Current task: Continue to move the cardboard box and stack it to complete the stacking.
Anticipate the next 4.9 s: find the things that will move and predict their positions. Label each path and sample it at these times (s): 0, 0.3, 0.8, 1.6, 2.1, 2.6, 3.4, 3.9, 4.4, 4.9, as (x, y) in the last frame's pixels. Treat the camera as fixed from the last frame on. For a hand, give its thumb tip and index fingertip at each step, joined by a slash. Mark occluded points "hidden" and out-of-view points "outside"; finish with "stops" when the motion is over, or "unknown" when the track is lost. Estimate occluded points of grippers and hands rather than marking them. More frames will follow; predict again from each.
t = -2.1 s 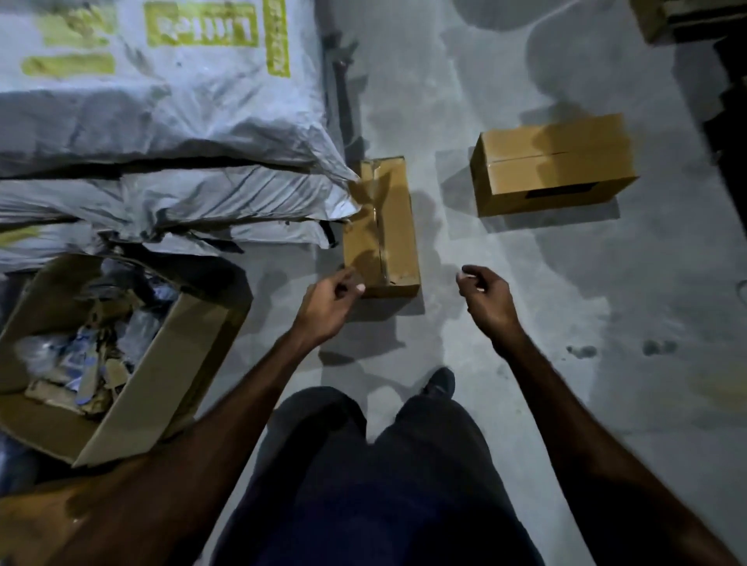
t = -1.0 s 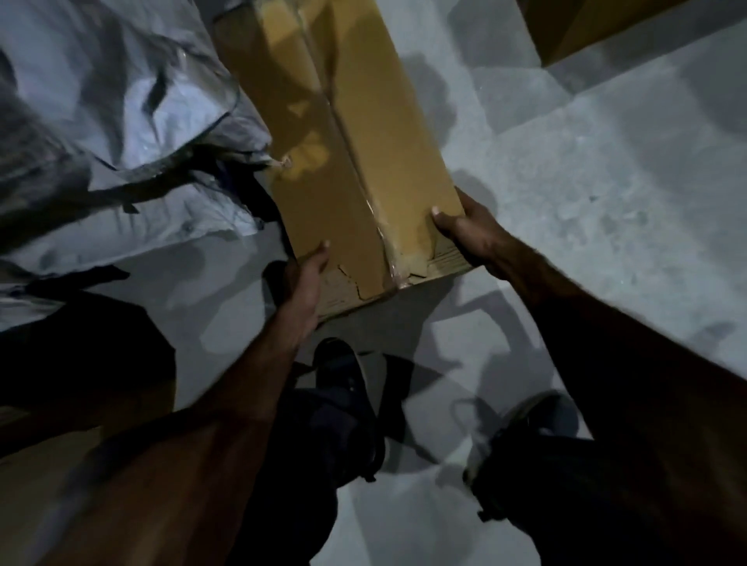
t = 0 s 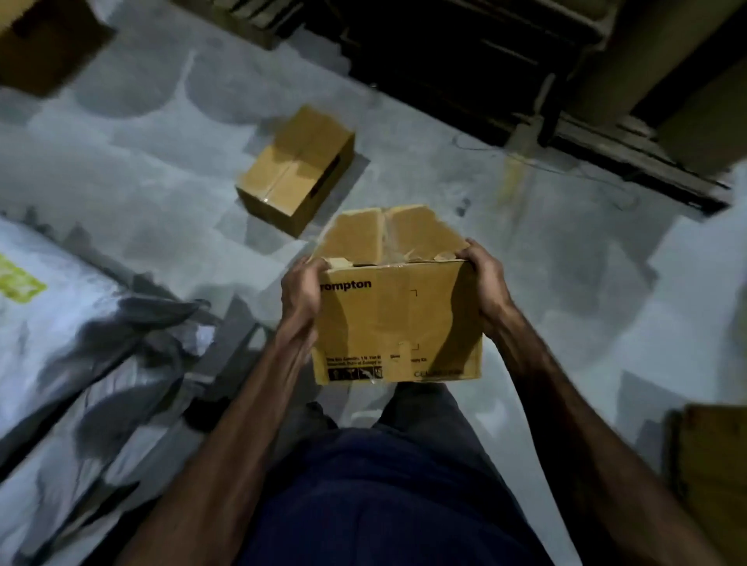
Crompton cardboard box with torn top corners: (397, 298) (451, 337) outside hidden outside outside outside outside outside outside
left hand: (326, 262)/(335, 264) (393, 260)/(399, 268) outside unknown
right hand: (458, 250)/(445, 252) (554, 317)/(531, 317) outside unknown

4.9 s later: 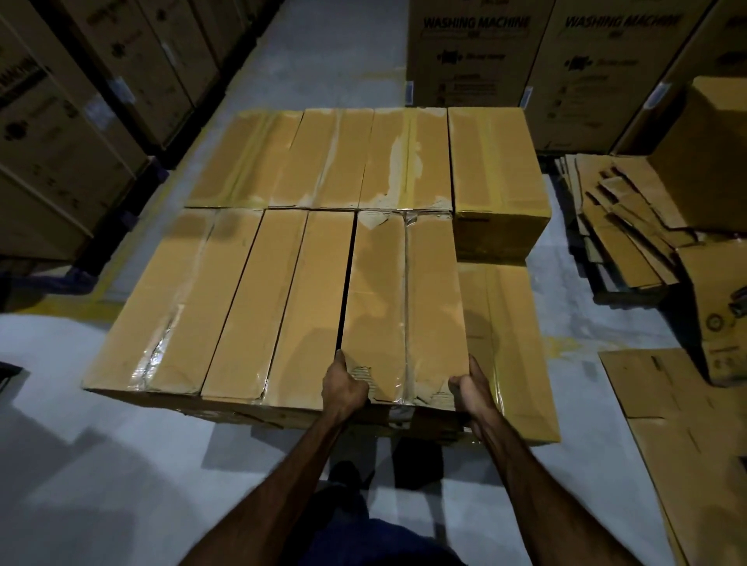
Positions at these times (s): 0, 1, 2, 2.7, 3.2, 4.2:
left hand: (359, 387)/(351, 364) (352, 421)/(355, 389) (307, 420)/(312, 383) (312, 412)/(320, 375) (306, 418)/(330, 372) (362, 289)/(347, 263)
right hand: (454, 387)/(452, 358) (456, 397)/(447, 374) (455, 414)/(451, 391) (458, 417)/(452, 394) (457, 423)/(452, 395) (446, 321)/(449, 314)

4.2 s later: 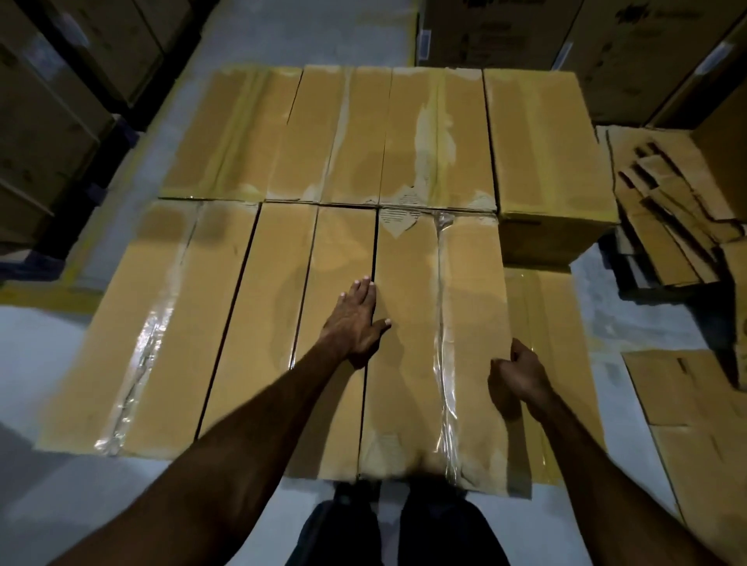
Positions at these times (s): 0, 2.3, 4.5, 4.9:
Crompton cardboard box with torn top corners: (441, 338) (427, 321) stops
left hand: (390, 317)/(369, 281) (326, 430)/(268, 481) (258, 418)/(218, 460) (218, 419)/(174, 471)
right hand: (496, 360)/(497, 348) (365, 223)/(363, 211) unknown

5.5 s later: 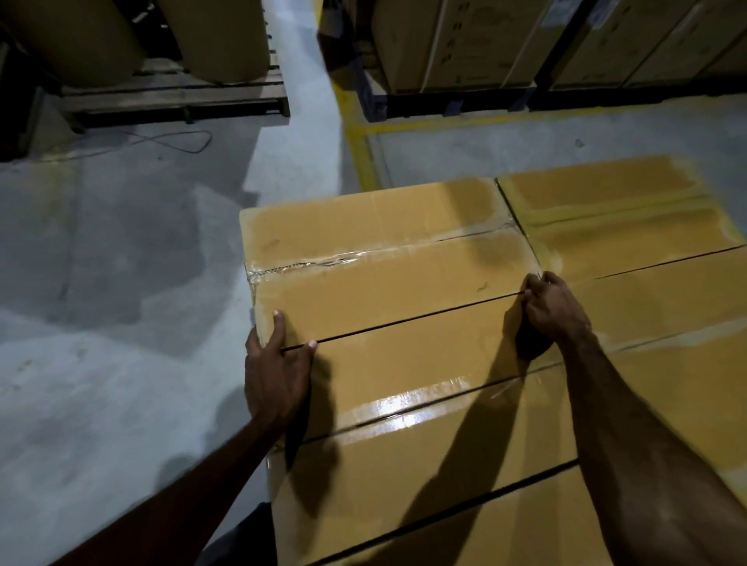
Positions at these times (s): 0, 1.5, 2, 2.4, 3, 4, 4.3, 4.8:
taped cardboard box with smooth top: (426, 403) (434, 407) (427, 414) (416, 416) (415, 411) (418, 409) (414, 445) (414, 445)
left hand: (314, 338)/(278, 308) (299, 409)/(260, 382) (275, 466)/(313, 476) (280, 463)/(311, 477) (287, 464)/(304, 473) (257, 377)/(273, 377) (247, 476)/(256, 460) outside/(276, 545)
right hand: (523, 291)/(531, 296) (400, 436)/(416, 402) (273, 486)/(289, 427) (256, 491)/(276, 423) (257, 488)/(283, 421) (273, 454)/(297, 399) (301, 559)/(339, 500) outside

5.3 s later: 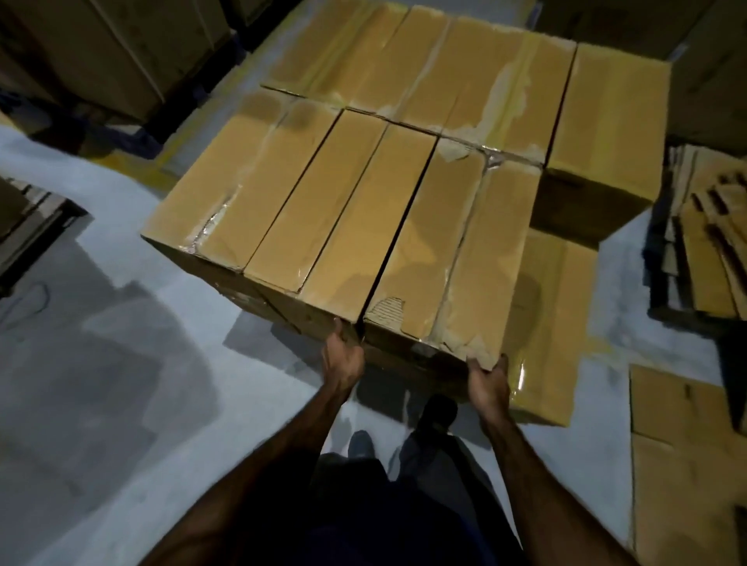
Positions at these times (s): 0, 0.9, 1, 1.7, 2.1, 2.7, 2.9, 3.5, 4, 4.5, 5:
Crompton cardboard box with torn top corners: (458, 257) (452, 253) (450, 254) (444, 245) stops
left hand: (352, 351)/(337, 320) (353, 359)/(350, 328) (358, 360)/(349, 323) (393, 390)/(384, 353) outside outside unknown
right hand: (472, 357)/(505, 355) (473, 365)/(487, 353) (475, 368)/(487, 355) (475, 396)/(487, 363) (356, 519)/(347, 476) outside outside unknown

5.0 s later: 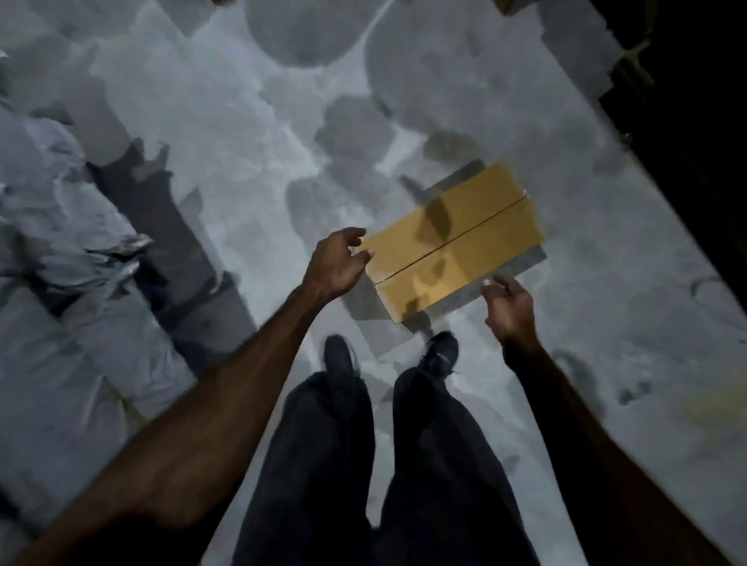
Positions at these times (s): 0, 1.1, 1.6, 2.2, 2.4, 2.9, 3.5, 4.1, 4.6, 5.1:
Crompton cardboard box with black side label: (453, 242) (443, 268) (530, 378) outside outside hidden hidden outside outside outside
left hand: (374, 252)/(364, 232) (410, 234)/(405, 238) (574, 304)/(545, 317) unknown
right hand: (481, 281)/(488, 279) (479, 297)/(479, 300) outside/(700, 460) unknown

